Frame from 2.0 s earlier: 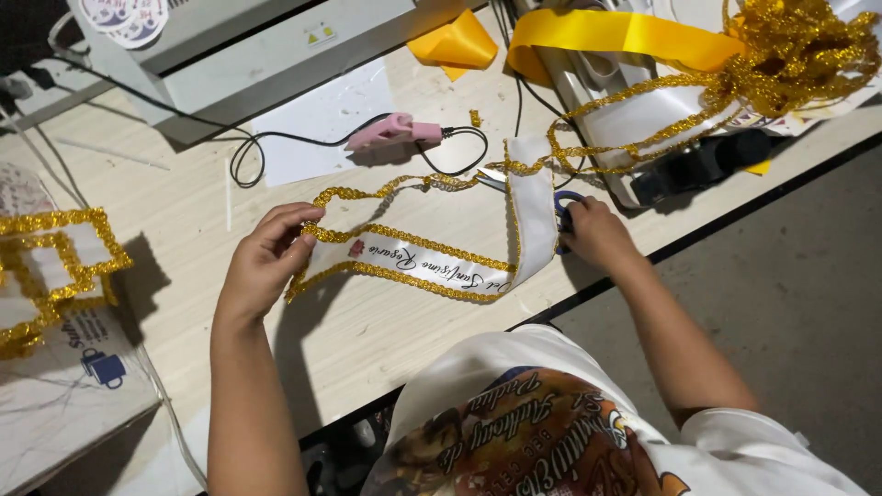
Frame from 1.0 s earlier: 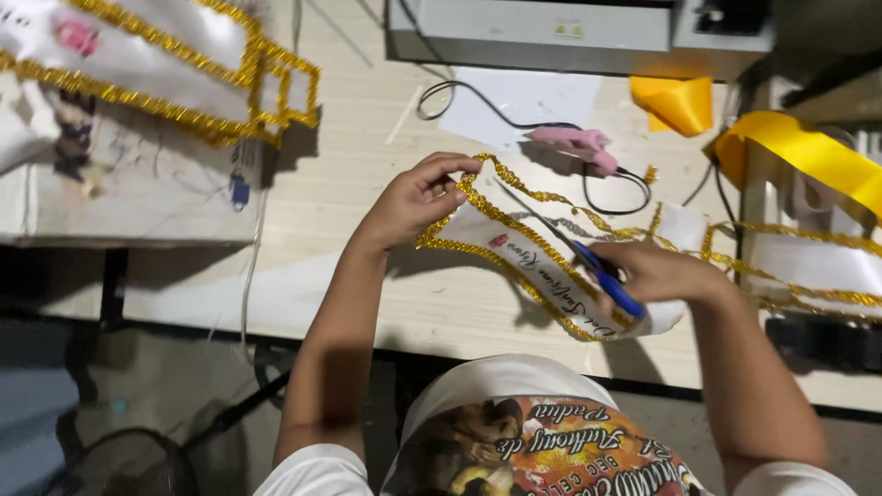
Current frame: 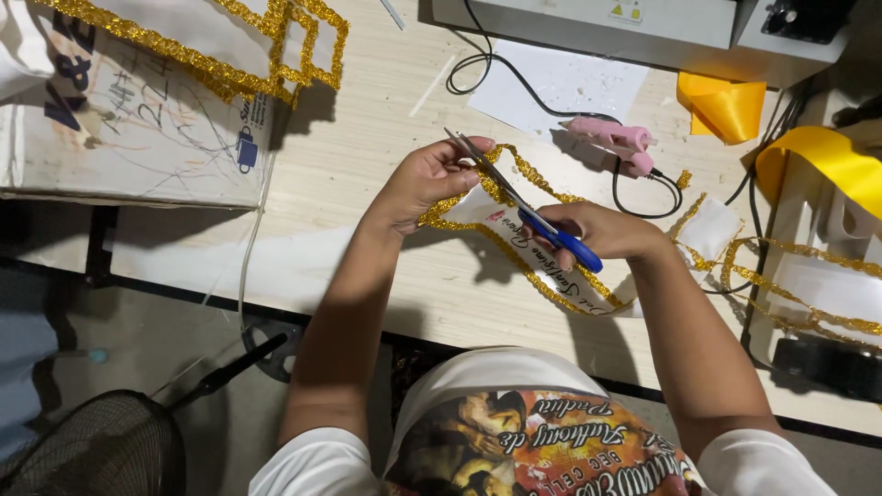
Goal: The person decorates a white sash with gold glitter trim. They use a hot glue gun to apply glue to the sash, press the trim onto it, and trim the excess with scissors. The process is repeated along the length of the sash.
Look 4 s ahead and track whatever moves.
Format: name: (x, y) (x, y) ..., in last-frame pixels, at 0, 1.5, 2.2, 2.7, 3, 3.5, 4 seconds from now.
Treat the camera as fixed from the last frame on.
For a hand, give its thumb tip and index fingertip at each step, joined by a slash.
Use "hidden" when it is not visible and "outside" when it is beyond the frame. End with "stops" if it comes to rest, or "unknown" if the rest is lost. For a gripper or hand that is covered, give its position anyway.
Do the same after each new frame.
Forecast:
white printed sash with gold edging: (568, 282) (572, 290) (588, 296) (594, 293) (594, 285) (591, 285) (603, 285)
blue-handled scissors: (526, 211) (547, 198) (591, 178) (593, 194) (588, 194) (675, 256) (675, 256)
gold glitter trim strand: (558, 193) (607, 187) (611, 178) stops
left hand: (475, 180)/(487, 147) (501, 176)/(514, 151) (480, 170)/(479, 122) (460, 150)/(459, 152) (472, 147)/(473, 126) (526, 188)/(528, 151) (515, 185)/(508, 181)
right hand: (560, 271)/(527, 238) (562, 268)/(528, 234) (564, 234)/(577, 203) (603, 222)/(606, 195) (601, 217)/(602, 188) (532, 171)/(531, 168) (567, 157)/(559, 153)

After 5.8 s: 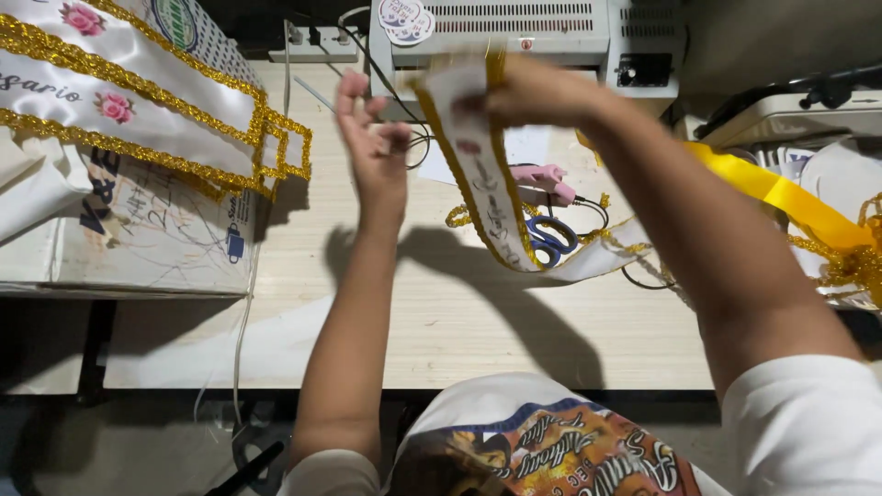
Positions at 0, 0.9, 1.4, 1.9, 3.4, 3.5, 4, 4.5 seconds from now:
white printed sash with gold edging: (513, 248) (637, 183) (558, 292) (549, 315) (565, 311) (562, 309) (552, 322) (543, 312)
pink hot glue gun: (544, 179) (544, 179) (544, 179) (544, 179) (544, 179) (544, 179) (508, 189) (475, 169)
left hand: (414, 132)/(364, 85) (438, 239)/(439, 238) (418, 246)/(418, 246) (430, 252)/(437, 254) (417, 257)/(390, 250) (413, 257)/(387, 248) (410, 268)/(397, 255) (411, 273)/(380, 260)

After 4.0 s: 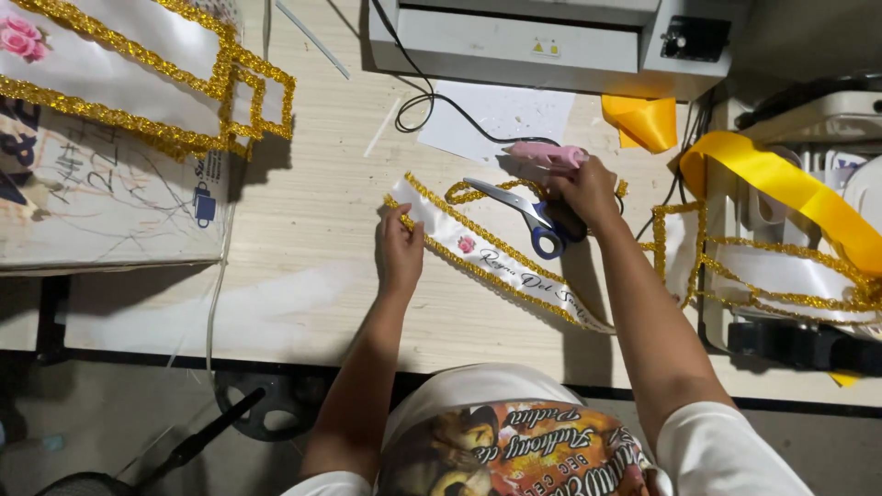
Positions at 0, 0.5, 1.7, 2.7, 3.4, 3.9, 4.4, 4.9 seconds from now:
pink hot glue gun: (551, 157) (516, 128) (370, 167) (388, 158) (406, 147) (413, 148) (546, 100) (555, 107)
left hand: (421, 224)/(408, 208) (421, 229)/(389, 211) (428, 232)/(402, 217) stops
right hand: (552, 178)/(563, 155) (544, 150)/(549, 134) (409, 189)/(413, 174) (421, 175)/(425, 161) (433, 163)/(439, 144) (438, 163)/(444, 144) (554, 123)/(557, 106) (579, 138)/(592, 112)

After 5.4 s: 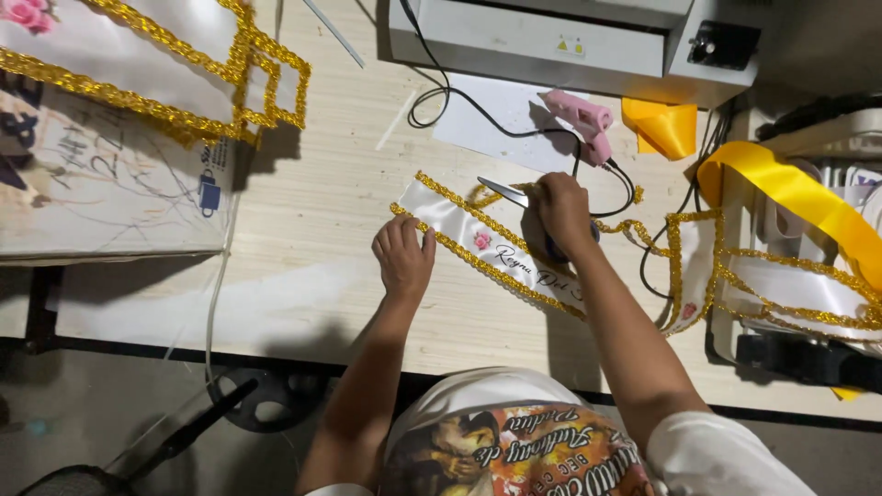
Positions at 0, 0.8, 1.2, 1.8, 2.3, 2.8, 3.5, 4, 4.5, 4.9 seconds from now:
white printed sash with gold edging: (576, 292) (575, 299) (575, 299) (547, 295) (538, 284) (522, 276) (491, 260) (448, 242) (416, 230) (376, 206)
gold glitter trim strand: (537, 190) (514, 280) (444, 246) (368, 163) (378, 154) (386, 159) (387, 156) (474, 170) (478, 171) (481, 168)
left hand: (430, 229)/(414, 220) (482, 231)/(488, 213) (450, 246)/(452, 243) (388, 188)/(388, 185) (392, 194)/(394, 195) (391, 197)/(384, 197) (400, 212)/(396, 197) (401, 211)/(398, 199) (381, 211)/(379, 205) (320, 205)/(318, 197)
right hand: (538, 188)/(541, 186) (521, 231)/(509, 226) (502, 234)/(488, 210) (418, 165)/(418, 166) (417, 162)/(421, 163) (418, 165)/(424, 165) (419, 164)/(427, 162) (421, 169)/(421, 159) (427, 184)/(415, 171) (420, 179)/(418, 174)

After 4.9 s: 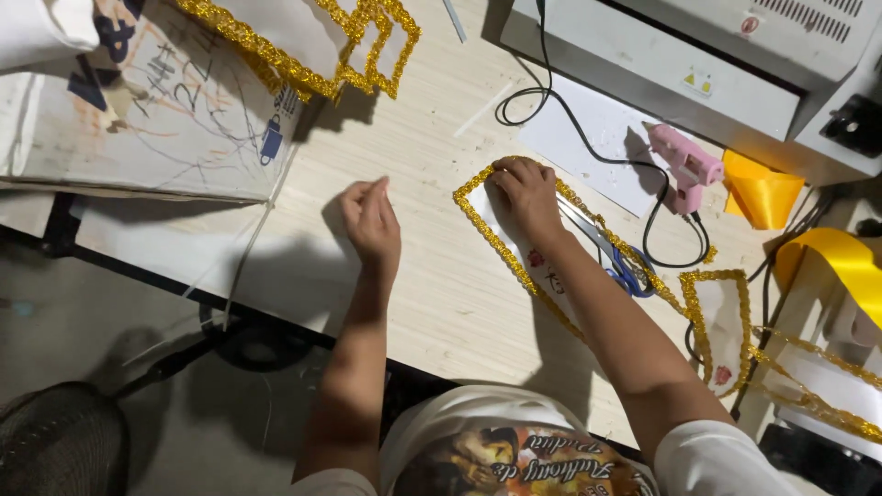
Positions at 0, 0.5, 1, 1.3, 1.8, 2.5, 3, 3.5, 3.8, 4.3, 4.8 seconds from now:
white printed sash with gold edging: (558, 292) (558, 292) (558, 292) (558, 292) (564, 306) (546, 312) (546, 317) (538, 321) (536, 317) (526, 309) (540, 322)
gold glitter trim strand: (579, 205) (574, 204) (574, 204) (574, 204) (543, 165) (567, 206) stops
left hand: (385, 190)/(385, 181) (378, 190)/(380, 181) (430, 205)/(437, 185) (457, 207)/(451, 179) (407, 208)/(402, 197) (457, 209)/(466, 192) stops
right hand: (492, 187)/(492, 182) (462, 193)/(463, 176) (436, 208)/(439, 202) (467, 184)/(458, 188) (548, 148)/(542, 177) (508, 201)/(503, 181) (512, 190)/(504, 164) (500, 188)/(499, 184) (504, 177)/(497, 178) (487, 188)/(482, 189) (502, 176)/(494, 175)

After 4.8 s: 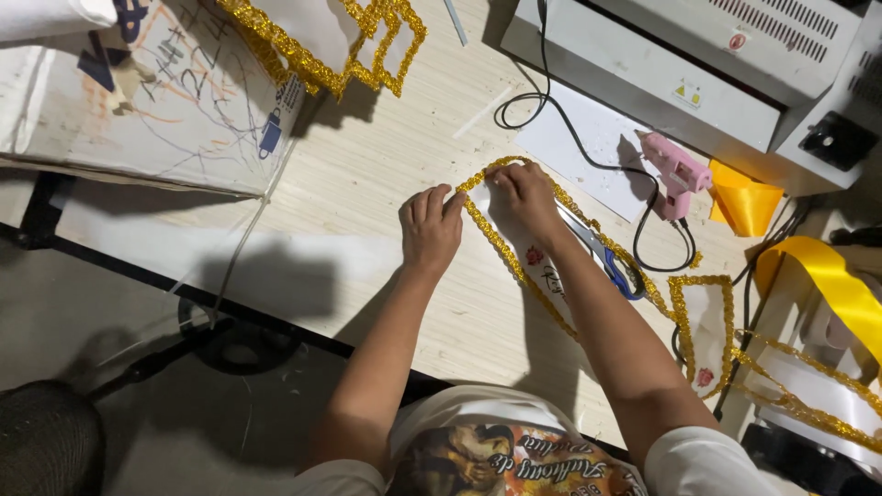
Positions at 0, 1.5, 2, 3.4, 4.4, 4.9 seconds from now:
white printed sash with gold edging: (560, 303) (572, 309) (561, 299) (571, 331) (575, 335) (591, 341)
gold glitter trim strand: (566, 200) (576, 209) (566, 198) (597, 232) (621, 259) (649, 273)
left hand: (458, 205)/(461, 193) (459, 204)/(461, 193) (459, 204)/(463, 191) (476, 211)/(473, 208) (420, 182)/(427, 183) (516, 213)/(533, 206)
right hand: (501, 174)/(493, 173) (514, 161)/(509, 165) (492, 179)/(488, 178) (523, 206)/(519, 192) (531, 192)/(524, 203) (543, 205)/(533, 205)

